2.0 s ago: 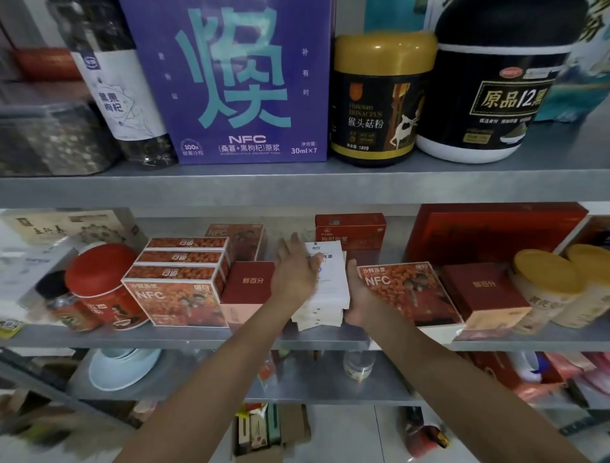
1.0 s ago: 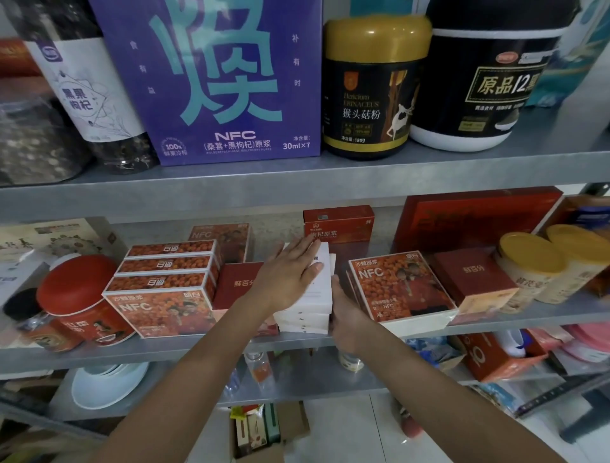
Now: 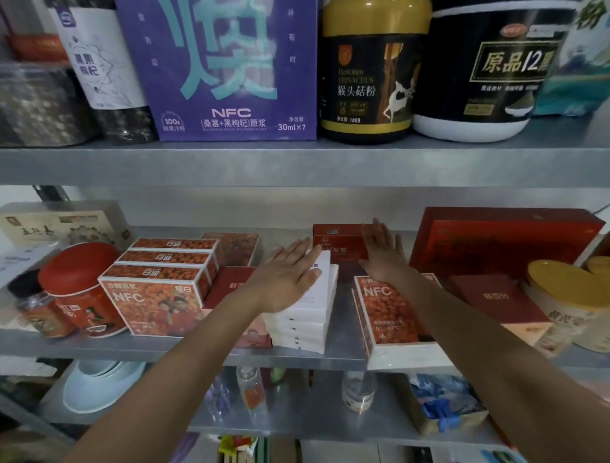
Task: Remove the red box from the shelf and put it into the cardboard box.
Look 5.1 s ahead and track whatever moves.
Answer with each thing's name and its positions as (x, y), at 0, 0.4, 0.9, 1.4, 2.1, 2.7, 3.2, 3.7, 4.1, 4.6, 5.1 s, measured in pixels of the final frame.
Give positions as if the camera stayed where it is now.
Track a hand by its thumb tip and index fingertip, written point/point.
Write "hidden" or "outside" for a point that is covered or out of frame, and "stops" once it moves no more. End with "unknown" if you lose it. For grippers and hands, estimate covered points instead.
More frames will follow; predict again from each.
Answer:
long red goji juice box: (345, 242) (350, 245) (357, 228) (421, 256) (451, 334) (549, 329) (512, 339) (520, 350) (569, 324) (531, 322) (480, 325)
left hand: (317, 267)/(320, 241) (320, 271)/(319, 247) (314, 268)/(313, 257) (316, 265)/(316, 221) (384, 318)/(375, 315) (515, 348)/(483, 309) (488, 330)/(465, 312) (415, 309)/(417, 309) (567, 344)/(531, 308) (577, 357)/(465, 281) (403, 323)/(398, 293)
right hand: (356, 258)/(364, 222) (372, 258)/(376, 229) (378, 245)/(384, 223) (449, 292)/(463, 252) (493, 386)/(493, 336) (499, 371)/(578, 298) (485, 429)/(494, 326) (604, 374)/(557, 346) (528, 359)/(609, 308) (521, 406)/(528, 308) outside

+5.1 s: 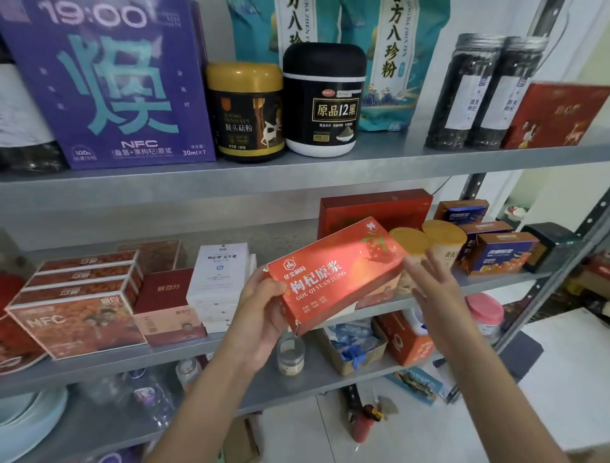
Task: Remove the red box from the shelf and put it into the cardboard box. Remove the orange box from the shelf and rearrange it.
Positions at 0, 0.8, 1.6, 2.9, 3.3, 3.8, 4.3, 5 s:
long red goji juice box: (337, 273) (419, 273) (597, 402) outside outside outside outside hidden
left hand: (291, 281)/(290, 264) (420, 271)/(415, 259) (575, 368)/(576, 331) outside outside outside outside (433, 368)/(379, 326)
right hand: (397, 255)/(416, 240) (404, 319)/(425, 276) outside outside outside outside outside (480, 342)/(475, 310)

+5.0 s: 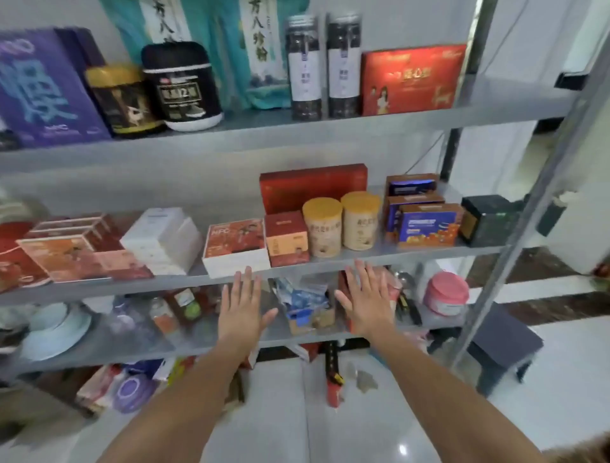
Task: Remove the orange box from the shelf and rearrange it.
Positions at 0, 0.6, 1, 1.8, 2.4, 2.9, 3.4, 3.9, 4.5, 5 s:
orange NFC juice box: (235, 241) (235, 241) (235, 241) (224, 248) (213, 275) (231, 271) (230, 266) (237, 275) (233, 254) (224, 262)
left hand: (278, 304)/(256, 273) (213, 274)/(184, 255) (204, 253)/(201, 266) (167, 261)/(174, 258) (167, 274)/(164, 258) (192, 278)/(196, 230) (175, 259)/(181, 246) (204, 281)/(214, 245) (177, 235)/(182, 218) (182, 263)/(186, 241)
right hand: (335, 290)/(349, 266) (244, 262)/(236, 231) (252, 259)/(239, 235) (223, 260)/(255, 249) (209, 289)/(251, 273) (222, 278)/(224, 255) (225, 276)/(249, 247) (216, 286)/(222, 263) (229, 279)/(239, 255) (221, 301)/(217, 257)

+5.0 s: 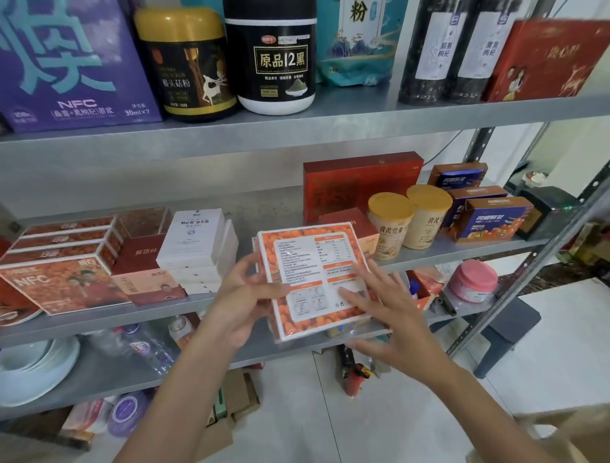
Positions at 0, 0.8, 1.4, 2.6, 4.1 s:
orange NFC juice box: (315, 281) (347, 271) (294, 301) (212, 322) (277, 261)
orange NFC juice box: (279, 254) (279, 254) (279, 254) (299, 286) (379, 266)
left hand: (291, 293)/(278, 260) (329, 284)/(302, 247) (274, 282)/(268, 278) (184, 336)/(185, 327) (256, 287)/(249, 291)
right hand: (344, 337)/(339, 284) (345, 291)/(363, 275) (322, 293)/(317, 286) (310, 291)/(305, 285) (377, 282)/(366, 270)

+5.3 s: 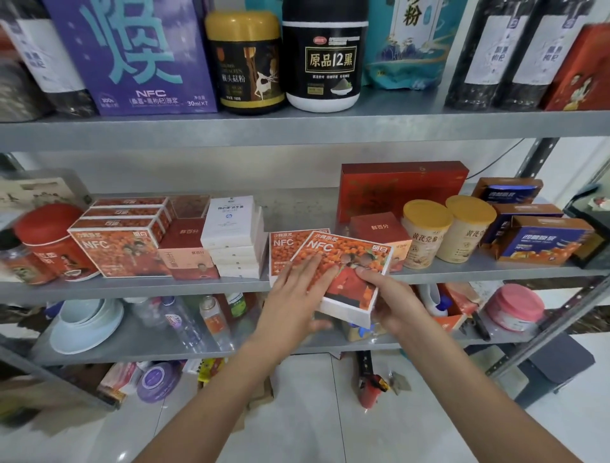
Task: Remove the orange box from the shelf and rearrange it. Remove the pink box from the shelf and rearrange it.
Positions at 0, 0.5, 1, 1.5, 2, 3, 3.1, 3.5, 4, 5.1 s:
orange NFC juice box: (338, 275) (323, 274) (323, 297) (325, 277) (313, 267) (295, 243) (293, 242) (290, 241) (295, 239) (295, 239)
pink and dark red box: (382, 239) (382, 239) (382, 239) (382, 239) (382, 239) (382, 239) (382, 239) (382, 239) (372, 240) (355, 250)
left hand: (328, 324)/(333, 262) (329, 304)/(320, 285) (308, 302)/(302, 286) (323, 277)/(306, 249) (289, 257)/(300, 255) (249, 237)/(238, 218) (247, 235)/(238, 219) (254, 240)/(237, 210) (315, 273)/(309, 241) (297, 273)/(300, 236)
right hand: (351, 272)/(355, 273) (348, 281)/(346, 276) (350, 280)/(356, 264) (333, 296)/(345, 282) (343, 282)/(343, 279) (314, 247)/(332, 248) (312, 248)/(334, 245) (310, 251)/(322, 240) (359, 259)/(361, 229) (358, 267)/(369, 226)

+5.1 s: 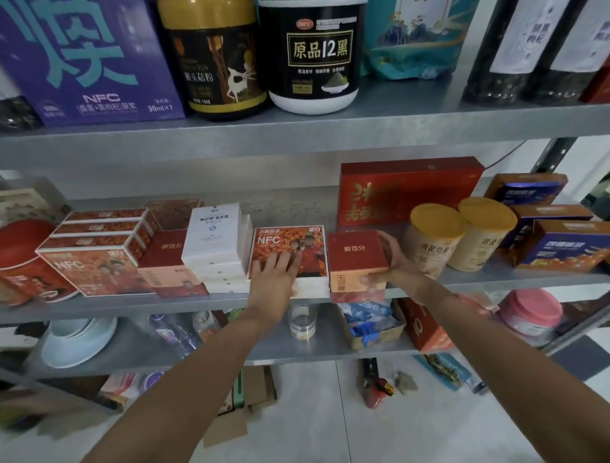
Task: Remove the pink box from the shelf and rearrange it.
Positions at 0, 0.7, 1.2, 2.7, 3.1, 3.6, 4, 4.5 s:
pink and dark red box: (357, 264) (378, 260) (382, 263) (397, 272) (385, 268) (378, 255) (376, 248) (355, 257)
left hand: (294, 289)/(296, 248) (343, 231)/(360, 242) (376, 234)/(366, 255) (405, 258)/(389, 250) (375, 249)/(374, 260) (388, 238)/(364, 220) (371, 255)/(352, 199) (305, 246)/(295, 226)
right hand: (361, 285)/(372, 236) (404, 261)/(388, 249) (418, 244)/(408, 227) (404, 259)/(430, 238) (417, 247)/(396, 252) (377, 258)/(405, 216) (381, 271)/(382, 214) (356, 277)/(355, 235)

